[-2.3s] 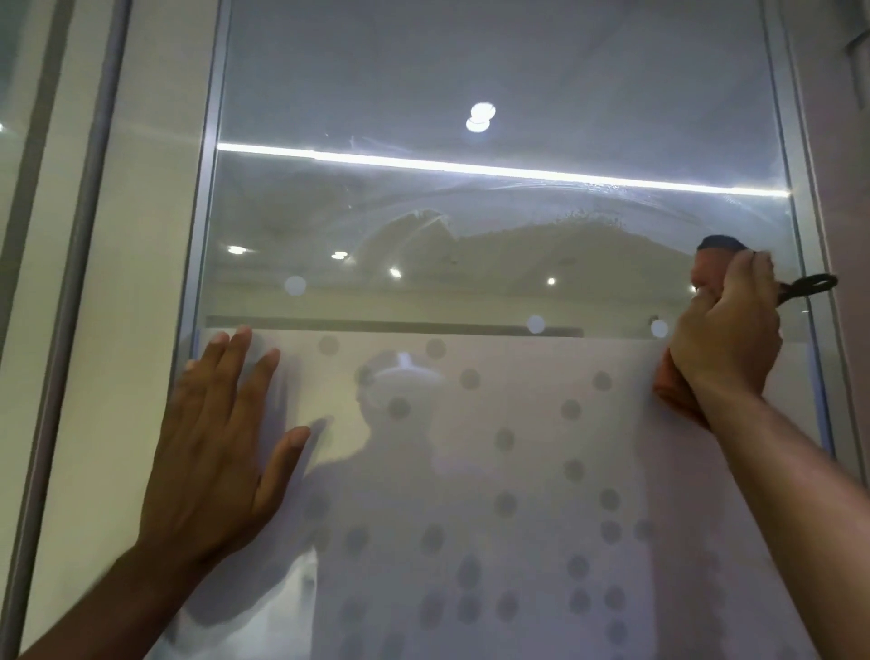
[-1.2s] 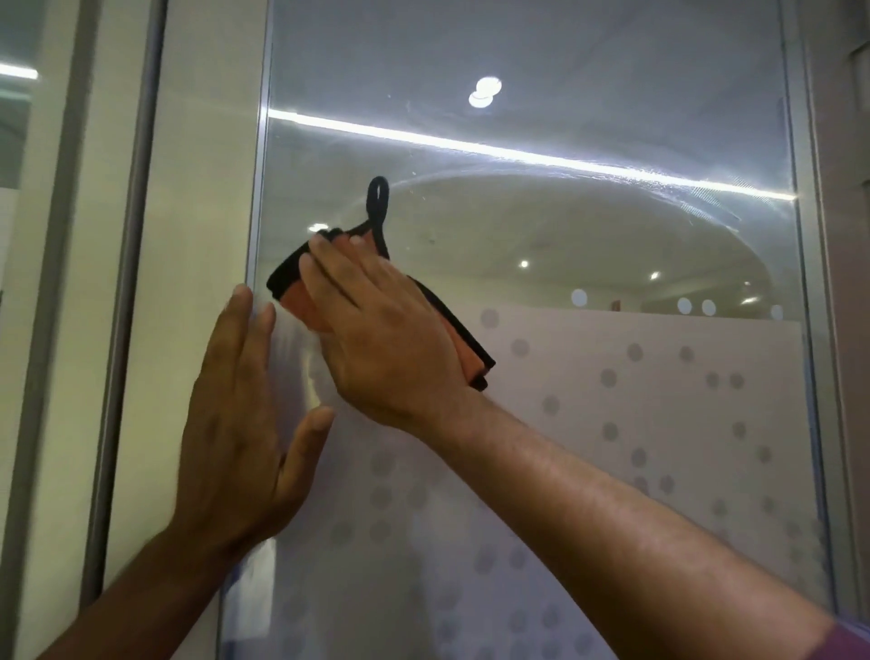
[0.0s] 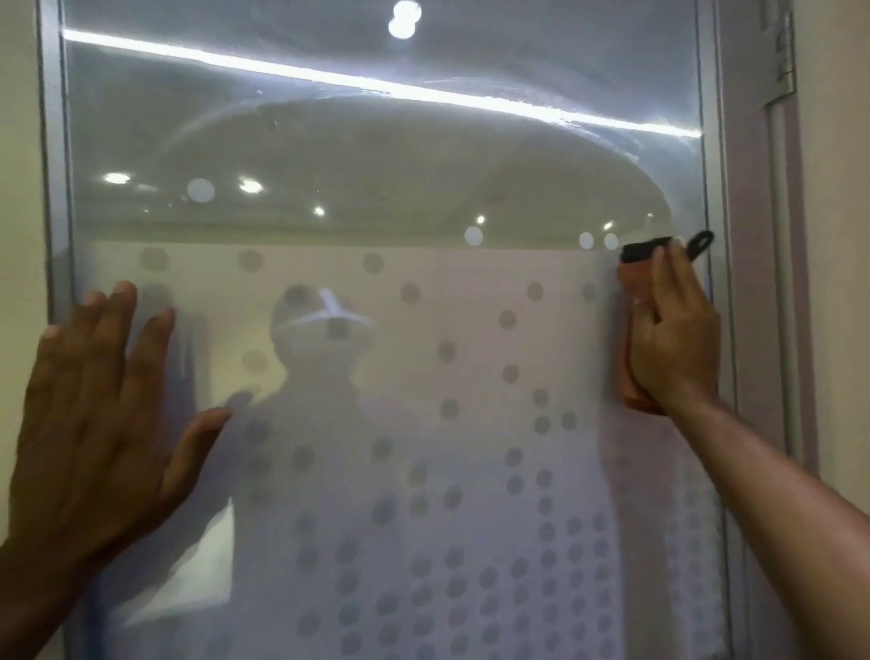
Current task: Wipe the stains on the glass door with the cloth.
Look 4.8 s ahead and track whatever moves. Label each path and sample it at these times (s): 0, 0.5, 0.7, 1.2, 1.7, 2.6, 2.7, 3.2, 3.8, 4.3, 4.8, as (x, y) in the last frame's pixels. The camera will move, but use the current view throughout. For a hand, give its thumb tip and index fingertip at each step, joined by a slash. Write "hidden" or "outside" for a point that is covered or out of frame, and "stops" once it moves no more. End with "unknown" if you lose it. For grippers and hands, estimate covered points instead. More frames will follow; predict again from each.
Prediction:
orange cloth with black trim: (650, 324) (657, 401) (598, 399) (346, 399) (264, 523) (699, 449) (709, 457) (667, 521) (487, 559) (292, 590) (250, 638)
left hand: (219, 401)/(156, 309) (224, 398)/(150, 308) (224, 400)/(151, 309) (187, 400)/(144, 306) (129, 440)/(138, 332) (360, 435)/(318, 360) (359, 435)/(318, 359) (363, 432)/(315, 360) (229, 474)/(167, 395) (173, 511)/(126, 419) (146, 532)/(119, 430)
right hand: (635, 298)/(653, 254) (649, 369)/(679, 333) (585, 372)/(615, 329) (311, 375)/(330, 310) (203, 554)/(161, 505) (693, 429)/(706, 390) (704, 441)/(722, 404) (641, 495)/(667, 458) (455, 531)/(485, 481) (258, 571)/(275, 507) (184, 658)/(145, 605)

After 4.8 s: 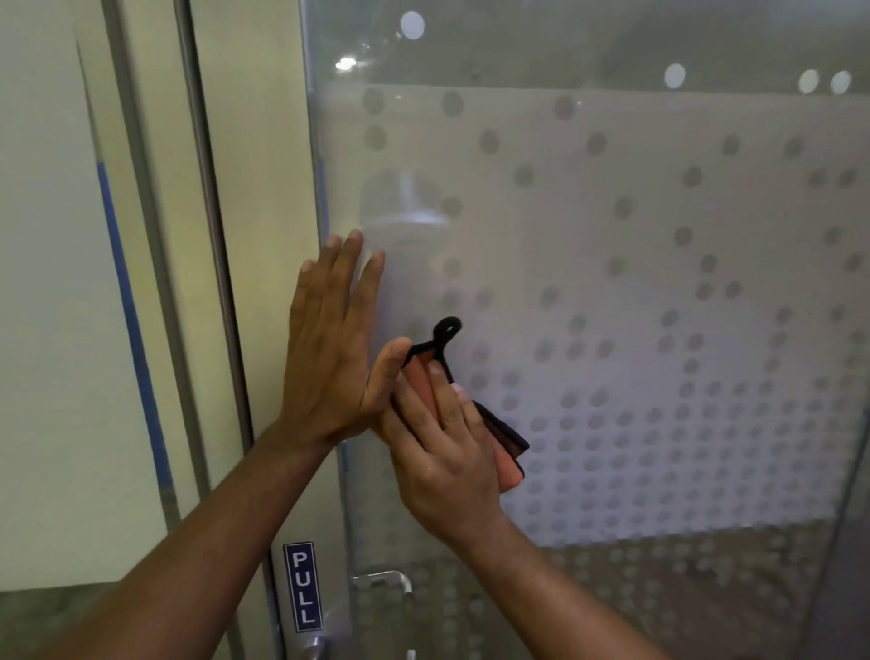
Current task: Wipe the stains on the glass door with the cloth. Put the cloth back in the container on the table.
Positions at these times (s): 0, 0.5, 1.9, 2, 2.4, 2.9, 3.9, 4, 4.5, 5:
orange cloth with black trim: (455, 419) (558, 442) (750, 484) (743, 500) (648, 603) outside hidden hidden hidden hidden
left hand: (400, 324)/(365, 251) (444, 397)/(397, 328) (777, 565)/(736, 508) (763, 571)/(726, 530) outside/(654, 641) unknown
right hand: (406, 426)/(386, 383) (555, 454)/(521, 429) (743, 466)/(799, 405) (744, 476)/(788, 420) (708, 561)/(658, 509) outside unknown

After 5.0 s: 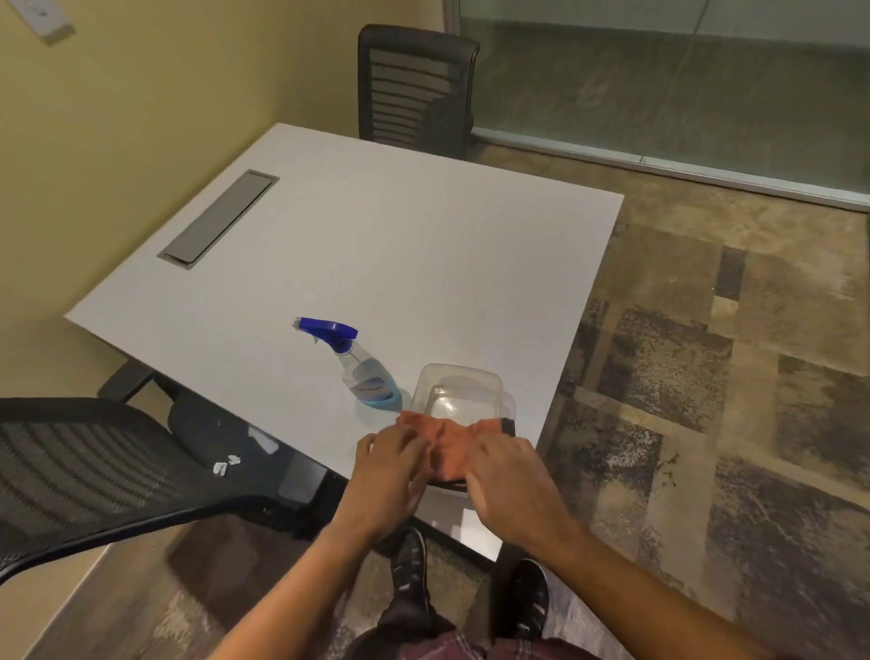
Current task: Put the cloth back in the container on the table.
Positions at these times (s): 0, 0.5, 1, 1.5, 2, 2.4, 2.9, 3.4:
spray bottle with blue nozzle: (360, 367) (360, 367) (360, 367) (360, 367) (360, 368) (396, 328) (455, 365) (448, 374)
left hand: (430, 464)/(431, 443) (424, 498)/(445, 449) (417, 487)/(436, 454) (336, 395)/(330, 376) (347, 384)/(349, 364) (369, 360)/(361, 326) (416, 408)/(420, 394) (417, 407)/(425, 391)
right hand: (465, 479)/(463, 458) (437, 466)/(446, 462) (435, 466)/(438, 467) (378, 387)/(400, 359) (345, 363)/(363, 347) (386, 324)/(408, 313) (447, 363)/(459, 356) (437, 381)/(459, 356)

